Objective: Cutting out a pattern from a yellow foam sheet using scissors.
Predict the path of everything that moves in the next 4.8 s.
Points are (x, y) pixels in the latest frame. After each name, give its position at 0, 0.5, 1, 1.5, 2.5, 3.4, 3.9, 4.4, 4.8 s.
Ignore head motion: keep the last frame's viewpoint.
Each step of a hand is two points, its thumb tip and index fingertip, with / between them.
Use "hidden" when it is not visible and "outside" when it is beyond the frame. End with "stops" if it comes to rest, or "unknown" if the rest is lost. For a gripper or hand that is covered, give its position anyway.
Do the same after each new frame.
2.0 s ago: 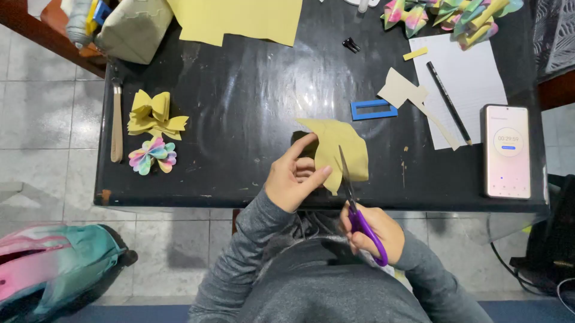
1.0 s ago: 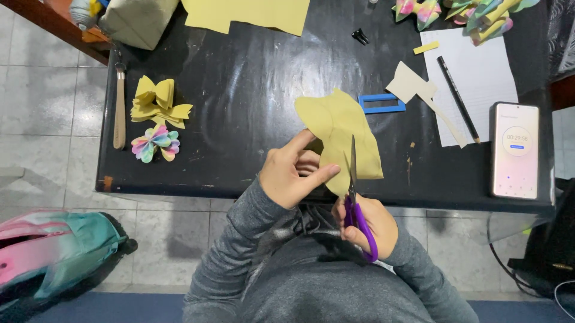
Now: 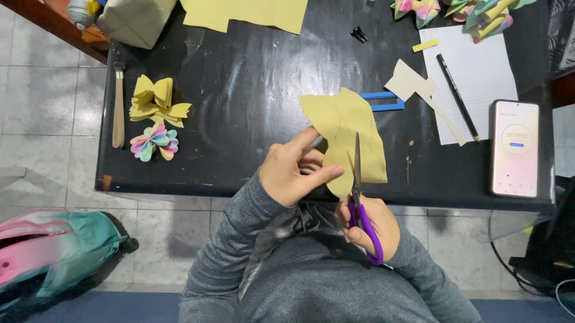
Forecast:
purple-handled scissors: (358, 203) (360, 204) (360, 206) (360, 201) (365, 204) (368, 204) stops
yellow foam sheet with traced pattern: (348, 137) (348, 140) (349, 144) (349, 138) (353, 140) (357, 141) (358, 141) (361, 144) (362, 146)
left hand: (338, 170)/(333, 124) (338, 173)/(331, 124) (337, 173)/(330, 124) (341, 171)/(336, 127) (342, 167)/(337, 127) (346, 171)/(343, 129) (341, 167)/(341, 124) (342, 172)/(346, 130) (343, 175)/(346, 140)
right hand: (345, 233)/(346, 223) (345, 236)/(350, 224) (345, 237)/(352, 225) (349, 235)/(353, 221) (350, 237)/(361, 227) (357, 237)/(366, 226) (357, 237)/(367, 226) (358, 237)/(365, 223) (358, 241)/(367, 227)

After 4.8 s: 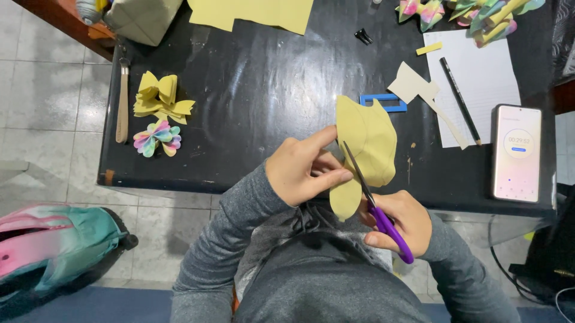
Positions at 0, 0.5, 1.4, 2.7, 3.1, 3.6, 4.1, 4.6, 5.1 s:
purple-handled scissors: (372, 205) (372, 203) (375, 203) (370, 220) (366, 221) (369, 227) (370, 229) (372, 232) (373, 233)
left hand: (346, 175)/(349, 140) (347, 174)/(352, 131) (347, 175)/(355, 130) (346, 172)/(335, 133) (351, 165)/(348, 159) (350, 170)/(348, 165) (352, 171)/(348, 166) (351, 162)/(347, 167) (351, 164)/(350, 167)
right hand: (360, 241)/(369, 227) (364, 241)/(369, 226) (361, 239)/(379, 227) (347, 228)/(359, 225) (342, 221)/(354, 221) (337, 219)/(350, 221) stops

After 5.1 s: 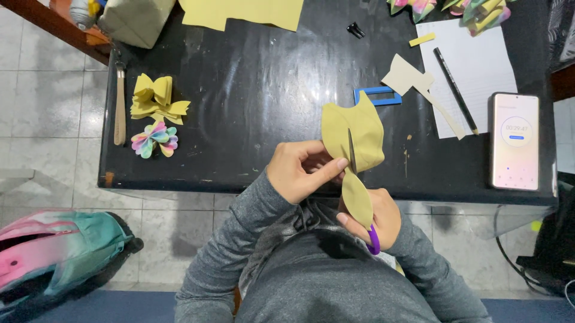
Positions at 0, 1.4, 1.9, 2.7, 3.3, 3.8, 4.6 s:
purple-handled scissors: (371, 230) (353, 195) (355, 195) (356, 196) (359, 201) (361, 204) (363, 192)
left hand: (346, 161)/(345, 164) (344, 152)/(345, 146) (346, 157)/(347, 154) (344, 158)/(347, 159) (347, 159)/(348, 154) (348, 151)/(347, 156) (351, 155)/(347, 163)
right hand: (334, 214)/(347, 218) (334, 209)/(343, 205) (333, 207)/(338, 199) (336, 212)/(342, 205) (337, 214)/(347, 214) (336, 214)/(345, 211) (341, 214)/(353, 218)

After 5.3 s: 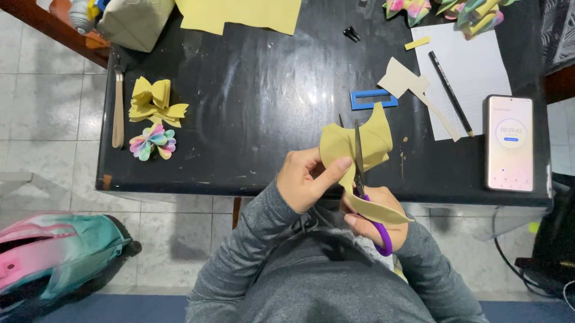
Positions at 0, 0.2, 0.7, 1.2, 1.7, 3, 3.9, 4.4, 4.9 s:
yellow foam sheet with traced pattern: (358, 145) (358, 147) (360, 149) (361, 151) (366, 159) (367, 166) stops
right hand: (343, 208)/(356, 221) (345, 215)/(355, 228) (340, 212)/(350, 216) (343, 215)/(362, 223) (344, 218)/(357, 213) (344, 216)/(353, 210) (344, 210)/(357, 217) (348, 219)/(356, 212) (350, 218)/(362, 214)

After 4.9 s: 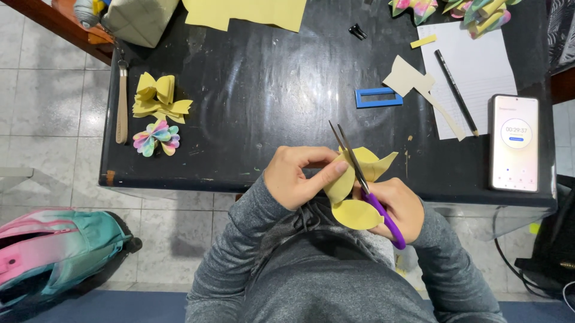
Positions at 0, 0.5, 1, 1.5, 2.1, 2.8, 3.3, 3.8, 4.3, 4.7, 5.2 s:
purple-handled scissors: (367, 190) (365, 188) (365, 189) (360, 171) (342, 143) (367, 140) (386, 129) (389, 127) (397, 126) (418, 132) (378, 140)
yellow foam sheet with traced pattern: (367, 165) (366, 161) (368, 162) (372, 160) (363, 138) (350, 125) stops
yellow two-lobed foam cutout: hidden hidden hidden hidden hidden (271, 135) (147, 63) (155, 57) (150, 72) stops
left hand: (344, 163)/(345, 170) (344, 164)/(345, 173) (345, 164)/(347, 174) (352, 160)/(351, 175) (333, 131)/(336, 145) (266, 106)/(269, 104) (164, 32)/(157, 18) (128, 30)/(140, 45) (122, 73)/(118, 76) (111, 53)/(100, 60) (326, 160)/(322, 142)
right hand: (352, 217)/(364, 213) (351, 216)/(360, 207) (354, 216)/(363, 211) (347, 213)/(355, 207) (324, 175)/(344, 173) (344, 152)/(353, 158) (358, 145)/(371, 153) (363, 145)/(375, 151) (368, 143)/(378, 148) (386, 145)/(395, 152) (357, 146)/(374, 149)

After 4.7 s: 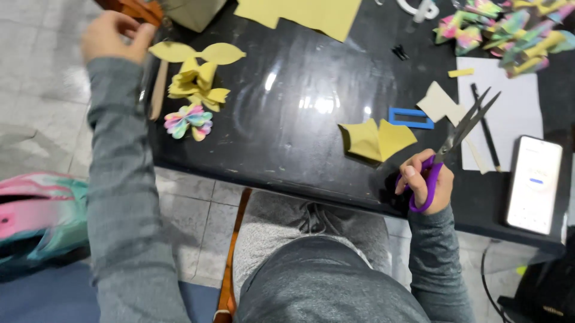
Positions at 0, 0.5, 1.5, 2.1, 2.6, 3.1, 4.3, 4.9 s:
purple-handled scissors: (440, 157) (400, 158) (430, 157) (370, 207) (372, 204) stops
yellow foam sheet with traced pattern: (376, 140) (371, 140) (358, 146) (359, 145) (367, 148) (368, 151) (354, 143) (352, 144)
left hand: (149, 25)/(137, 30) (344, 169)/(343, 150) (367, 168)/(361, 173) (367, 165)/(357, 170) (370, 168)/(353, 179) (372, 169)/(344, 183) (371, 174)/(348, 135) (369, 176)/(346, 141)
right hand: (406, 165)/(413, 173) (378, 160)/(395, 166) (382, 168)/(403, 174) (350, 236)/(356, 221) (350, 236)/(355, 216) (354, 235)/(362, 224) (356, 231)/(354, 222) (357, 235)/(352, 224)

